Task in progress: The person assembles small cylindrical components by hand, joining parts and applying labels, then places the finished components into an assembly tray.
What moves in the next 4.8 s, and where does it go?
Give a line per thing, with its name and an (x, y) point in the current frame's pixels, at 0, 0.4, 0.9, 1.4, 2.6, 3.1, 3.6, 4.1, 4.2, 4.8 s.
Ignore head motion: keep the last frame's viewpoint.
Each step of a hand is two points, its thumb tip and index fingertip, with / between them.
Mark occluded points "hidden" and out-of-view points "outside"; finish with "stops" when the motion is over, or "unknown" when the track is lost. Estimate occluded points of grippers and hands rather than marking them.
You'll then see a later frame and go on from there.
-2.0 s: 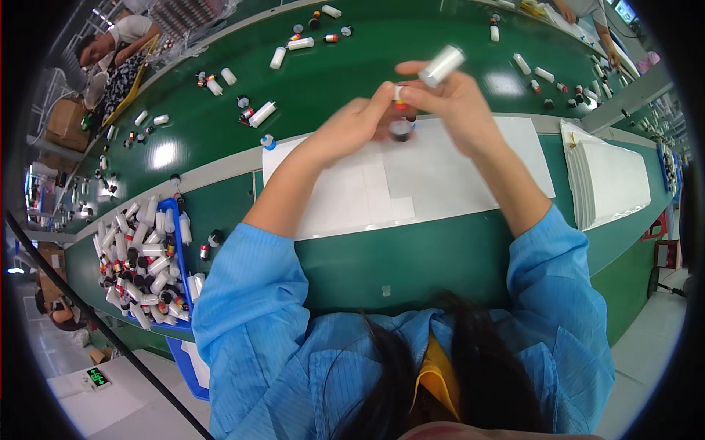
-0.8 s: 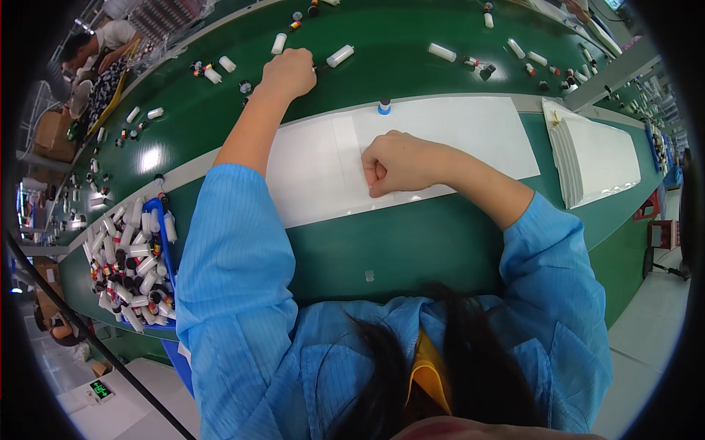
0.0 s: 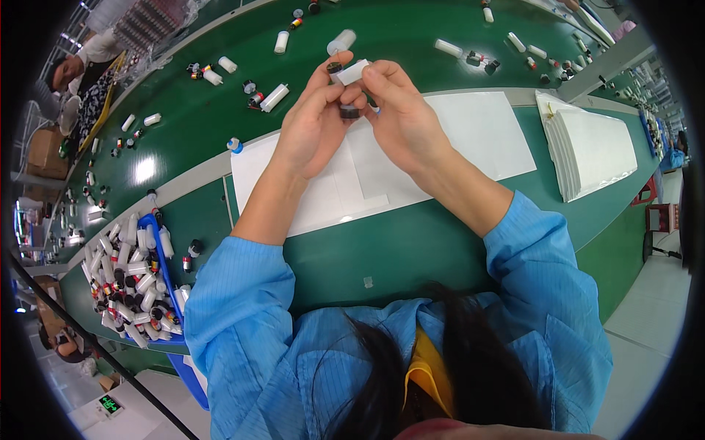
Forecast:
wired white cylinder component: (342, 75) (344, 72) (358, 86) (484, 54) stops
wired white cylinder component: (259, 100) (259, 100) (259, 100) (288, 93) (333, 90) (339, 93) (343, 100) (341, 101) (343, 100) (309, 77)
small white label: (354, 73) (347, 73) (365, 85) hidden hidden hidden hidden hidden hidden hidden
small white label: hidden hidden hidden (400, 149) (329, 53) (318, 63) (340, 27) (331, 18) (301, 32) (346, 58)
left hand: (338, 84)/(353, 60) (333, 77)/(351, 58) (352, 88)/(373, 98) (279, 102)/(285, 91) (335, 98)/(343, 98) (340, 106)/(337, 100) (346, 115)/(343, 102) (340, 106)/(350, 106) (340, 100)/(353, 107) (309, 86)/(327, 69)
right hand: (371, 68)/(369, 72) (362, 73)/(359, 82) (367, 91)/(361, 64) (385, 149)/(380, 140) (360, 100)/(342, 62) (360, 97)/(337, 74) (353, 92)/(347, 37) (360, 99)/(336, 36) (355, 104)/(318, 52) (363, 52)/(364, 61)

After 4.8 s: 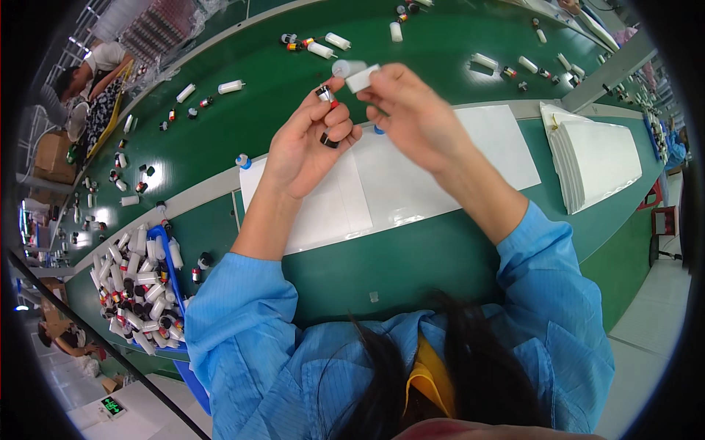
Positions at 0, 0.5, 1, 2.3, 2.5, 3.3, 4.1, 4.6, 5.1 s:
wired white cylinder component: (328, 97) (345, 100) (357, 113) (506, 67) stops
wired white cylinder component: (208, 101) (208, 101) (208, 101) (303, 112) (296, 112) (279, 111) (288, 98) (313, 90) (315, 106)
small white label: (362, 78) (350, 98) (355, 109) hidden hidden hidden hidden hidden hidden
small white label: hidden hidden hidden hidden hidden hidden hidden (323, 89) (327, 103)
left hand: (326, 105)/(344, 88) (341, 109)/(358, 82) (341, 99)/(395, 111) (297, 104)/(311, 100) (292, 105)/(306, 100) (289, 118)/(289, 119) (285, 90)/(302, 90) (315, 98)/(329, 73) (305, 96)/(349, 94)
right hand: (380, 73)/(380, 82) (362, 95)/(362, 108) (361, 109)/(351, 86) (373, 123)/(387, 117) (360, 109)/(374, 105) (349, 143)/(340, 140) (350, 142)/(347, 140) (338, 82)/(340, 92) (339, 99)/(332, 103)

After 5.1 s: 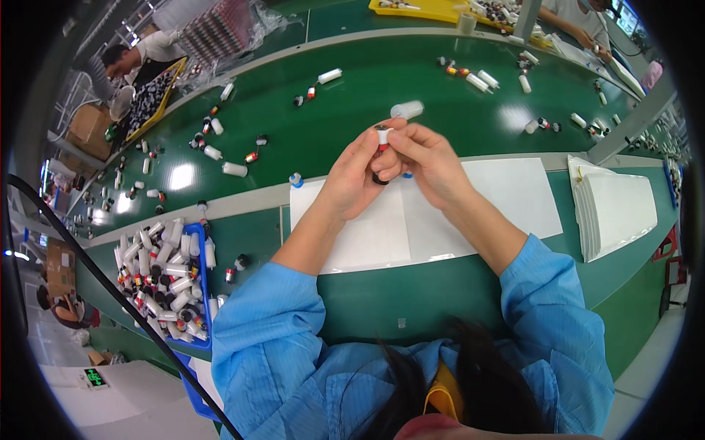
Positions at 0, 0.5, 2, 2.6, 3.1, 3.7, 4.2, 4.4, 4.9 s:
wired white cylinder component: (383, 137) (450, 117) (508, 127) stops
wired white cylinder component: (312, 92) (323, 80) (377, 129) (386, 131) (379, 131) (386, 143) (445, 117) (447, 112) (502, 119)
wired white cylinder component: (252, 157) (252, 157) (252, 157) (252, 157) (252, 157) (252, 157) (304, 139) (314, 135) (325, 131)
small white label: hidden hidden (400, 118) (384, 129) (383, 131) (385, 136) hidden hidden hidden
left hand: (367, 127)/(405, 131) (330, 87)/(317, 88) (376, 132)/(389, 118) (365, 123)/(392, 114) (372, 131)/(387, 109) (369, 128)/(404, 123) (358, 129)/(354, 130) (346, 126)/(343, 126) (316, 124)/(317, 121)
right hand: (396, 134)/(388, 136) (451, 115)/(450, 94) (414, 117)/(414, 123) (396, 133)/(397, 136) (394, 137)/(395, 141) (398, 133)/(396, 139) (443, 123)/(447, 100) (440, 122)/(440, 104) (398, 191)/(398, 190)

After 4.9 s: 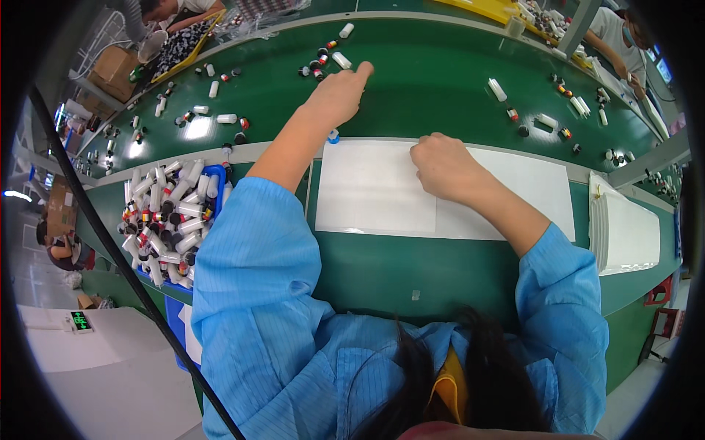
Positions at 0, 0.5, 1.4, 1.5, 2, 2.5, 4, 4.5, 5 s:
wired white cylinder component: (370, 94) (388, 90) (457, 101) (461, 104) (449, 118) (505, 101) (550, 120) stops
wired white cylinder component: (319, 75) (319, 75) (319, 75) (319, 75) (319, 75) (388, 77) (398, 98) (409, 104) (437, 112)
small white label: hidden hidden (439, 104) (440, 106) (436, 118) hidden hidden hidden hidden
small white label: hidden hidden hidden hidden hidden hidden hidden (451, 145) (430, 112)
left hand: (358, 87)/(360, 85) (380, 83)/(392, 84) (433, 111)/(449, 98) (429, 105)/(449, 99) (425, 104)/(463, 113) (382, 74)/(394, 66) (399, 95)/(407, 99) (406, 100)/(421, 98) (425, 115)/(441, 103)
right hand: (429, 167)/(430, 166) (432, 172)/(437, 168) (455, 105)/(450, 110) (452, 107)/(447, 114) (447, 119)/(443, 90) (505, 109)/(514, 88) (422, 180)/(423, 180) (456, 142)/(462, 145) (444, 111)/(440, 121)

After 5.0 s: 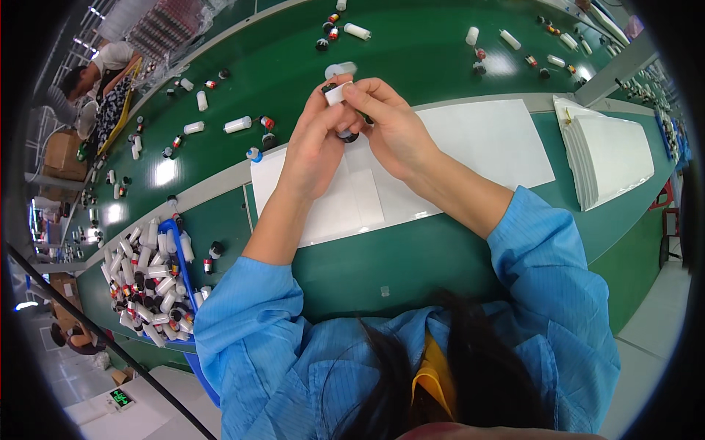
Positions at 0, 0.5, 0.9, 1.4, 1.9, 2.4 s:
wired white cylinder component: (336, 93) (346, 107) (404, 69) (431, 70) stops
wired white cylinder component: (264, 122) (264, 122) (303, 121) (293, 87) (301, 102) (302, 99)
left hand: (333, 98)/(350, 78) (325, 94)/(375, 115) (297, 108)/(280, 113) (279, 100)/(274, 96) (282, 119)/(276, 118) (288, 97)/(305, 95)
right hand: (352, 87)/(353, 98) (348, 106)/(346, 84) (404, 69)/(405, 46) (367, 189)/(365, 180) stops

